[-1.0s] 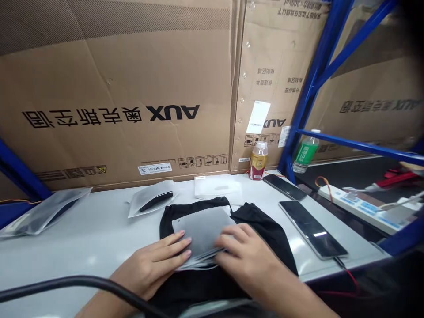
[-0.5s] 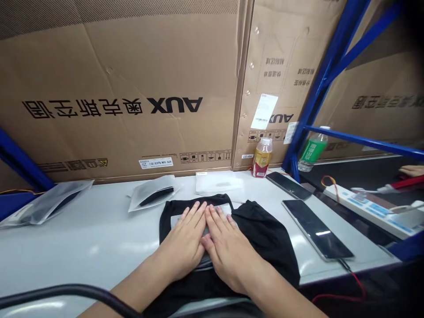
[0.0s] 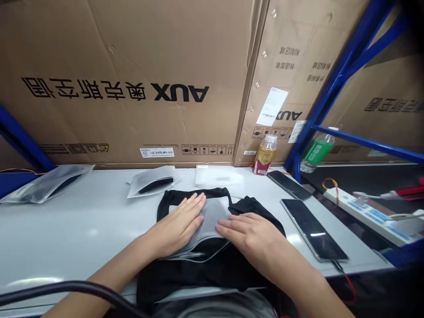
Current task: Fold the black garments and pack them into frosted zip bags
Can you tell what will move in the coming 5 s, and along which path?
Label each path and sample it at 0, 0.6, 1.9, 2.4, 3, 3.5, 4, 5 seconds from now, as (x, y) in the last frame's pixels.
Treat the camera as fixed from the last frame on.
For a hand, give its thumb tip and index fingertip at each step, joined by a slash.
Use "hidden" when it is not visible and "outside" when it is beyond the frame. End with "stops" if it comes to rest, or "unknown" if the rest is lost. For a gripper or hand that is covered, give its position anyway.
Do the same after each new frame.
frosted zip bag with black garment: (207, 226) (150, 158) (147, 174) stops
black garment: (219, 263) (219, 263) (211, 237) (209, 236) (217, 245) (224, 230) (226, 216) (222, 218)
left hand: (202, 219)/(208, 199) (153, 171)/(164, 159) (185, 196)/(187, 190) (175, 196)/(179, 202) (155, 261)/(161, 266) (211, 248)/(220, 231) (238, 262)/(244, 235) (205, 206)/(201, 214)
right hand: (233, 237)/(216, 229) (247, 220)/(236, 205) (226, 193)/(223, 185) (235, 204)/(228, 206) (281, 257)/(272, 250) (259, 229)/(260, 222) (246, 210)/(247, 198) (246, 209)/(248, 213)

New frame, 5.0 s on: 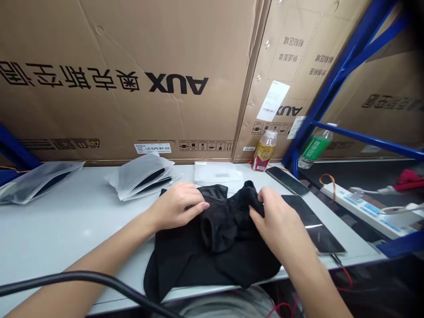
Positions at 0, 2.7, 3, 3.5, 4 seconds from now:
black garment: (227, 217) (217, 224) (218, 235) stops
frosted zip bag: (218, 172) (221, 172) (198, 206) (178, 247) (186, 239)
left hand: (208, 205)/(203, 213) (204, 213)/(206, 215) (192, 199)/(203, 200) (208, 237)/(194, 240) (194, 228)/(217, 229)
right hand: (249, 207)/(251, 210) (230, 176)/(230, 168) (226, 196)/(221, 202) (217, 220)/(212, 226) (221, 222)/(217, 220)

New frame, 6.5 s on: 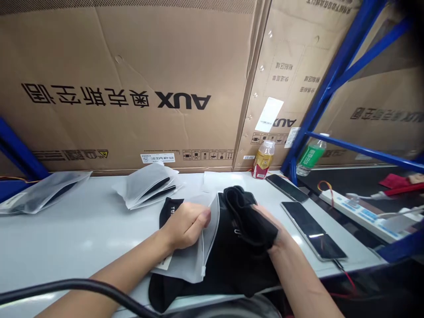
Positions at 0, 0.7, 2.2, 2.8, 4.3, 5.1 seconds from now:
black garment: (225, 232) (224, 234) (213, 235) (226, 243) (217, 248) (228, 243)
frosted zip bag: (190, 245) (191, 239) (192, 223) (222, 241) (213, 246) (222, 242)
left hand: (207, 210)/(203, 230) (214, 212)/(207, 229) (199, 244)/(210, 224) (193, 281)/(220, 266) (216, 246)/(219, 223) (226, 270)/(232, 222)

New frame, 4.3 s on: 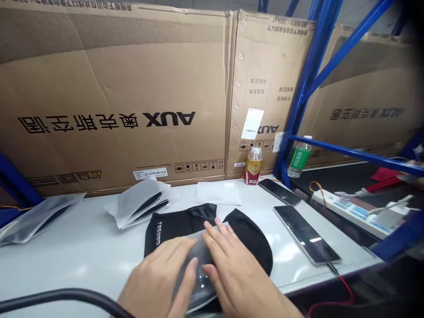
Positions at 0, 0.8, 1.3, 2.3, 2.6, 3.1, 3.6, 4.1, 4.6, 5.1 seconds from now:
black garment: (199, 265) (210, 260) hidden hidden hidden hidden hidden hidden hidden hidden
frosted zip bag: (197, 263) (207, 257) (149, 176) (139, 197) stops
black garment: (195, 225) (195, 225) (195, 225) (202, 260) (202, 259) (199, 269) (206, 250) (213, 251) (213, 232) (210, 230)
left hand: (199, 263)/(203, 237) (211, 288)/(215, 236) (145, 197)/(158, 175) (197, 223)/(203, 215) (181, 218)/(183, 214) (161, 299)/(173, 271) (159, 252)/(163, 255) (196, 293)/(212, 255) (242, 274)/(239, 242) (230, 285)/(232, 258)
right hand: (213, 267)/(204, 242) (249, 264)/(232, 269) (243, 247)/(227, 239) (240, 261)/(242, 263) (218, 209)/(216, 204) (246, 291)/(228, 261) (248, 239)/(244, 237) (240, 268)/(227, 243) (230, 220)/(233, 206) (232, 239)/(222, 220)

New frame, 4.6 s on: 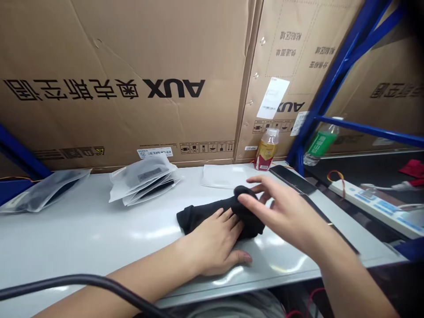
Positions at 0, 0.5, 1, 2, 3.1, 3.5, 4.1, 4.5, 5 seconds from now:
black garment: (222, 216) (217, 214) (219, 223) (227, 237) (242, 253) (226, 247) (242, 238) (225, 246) (217, 233)
frosted zip bag: (225, 176) (225, 176) (225, 176) (225, 176) (203, 270) (184, 251) (191, 263) (194, 243) (196, 229)
left hand: (253, 261)/(248, 228) (241, 273)/(242, 245) (210, 202)/(201, 216) (227, 230)/(230, 202) (230, 252)/(222, 245) (214, 213)/(200, 227) (222, 216)/(208, 236) (221, 215)/(207, 235) (211, 204)/(217, 196)
right hand: (243, 206)/(245, 191) (241, 224)/(231, 205) (248, 209)/(250, 208) (231, 224)/(215, 204) (223, 218)/(221, 225) (224, 271)/(219, 231) (260, 259)/(247, 221) (237, 271)/(209, 236) (209, 253)/(200, 240)

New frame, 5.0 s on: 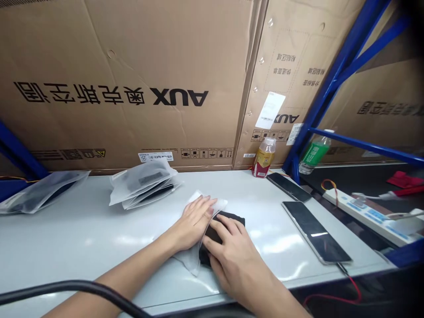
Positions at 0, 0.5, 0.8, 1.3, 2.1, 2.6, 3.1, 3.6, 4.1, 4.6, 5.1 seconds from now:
black garment: (219, 237) (220, 242) (219, 229) (221, 223) (220, 212) (213, 222) (218, 224) hidden hidden hidden hidden
frosted zip bag: (195, 234) (199, 226) (201, 211) (211, 209) (220, 206) (216, 217) (225, 220) (226, 221) (234, 223) (231, 218) (242, 223)
left hand: (213, 208)/(218, 201) (213, 205)/(213, 193) (225, 242)/(224, 220) (213, 235)/(228, 205) (204, 216)/(216, 210) (212, 212)/(213, 215) (223, 222)/(221, 221) (228, 232)/(237, 231) (217, 207)/(226, 210) (213, 199)/(215, 205) (197, 213)/(208, 217)
right hand: (210, 257)/(201, 244) (239, 250)/(209, 219) (235, 238)/(216, 205) (233, 219)/(225, 211) (243, 219)/(232, 217) (236, 231)/(230, 232) (241, 227)/(240, 229) (244, 234)/(234, 240) (262, 224)/(255, 234) (269, 213)/(265, 222) (290, 225)/(281, 230)

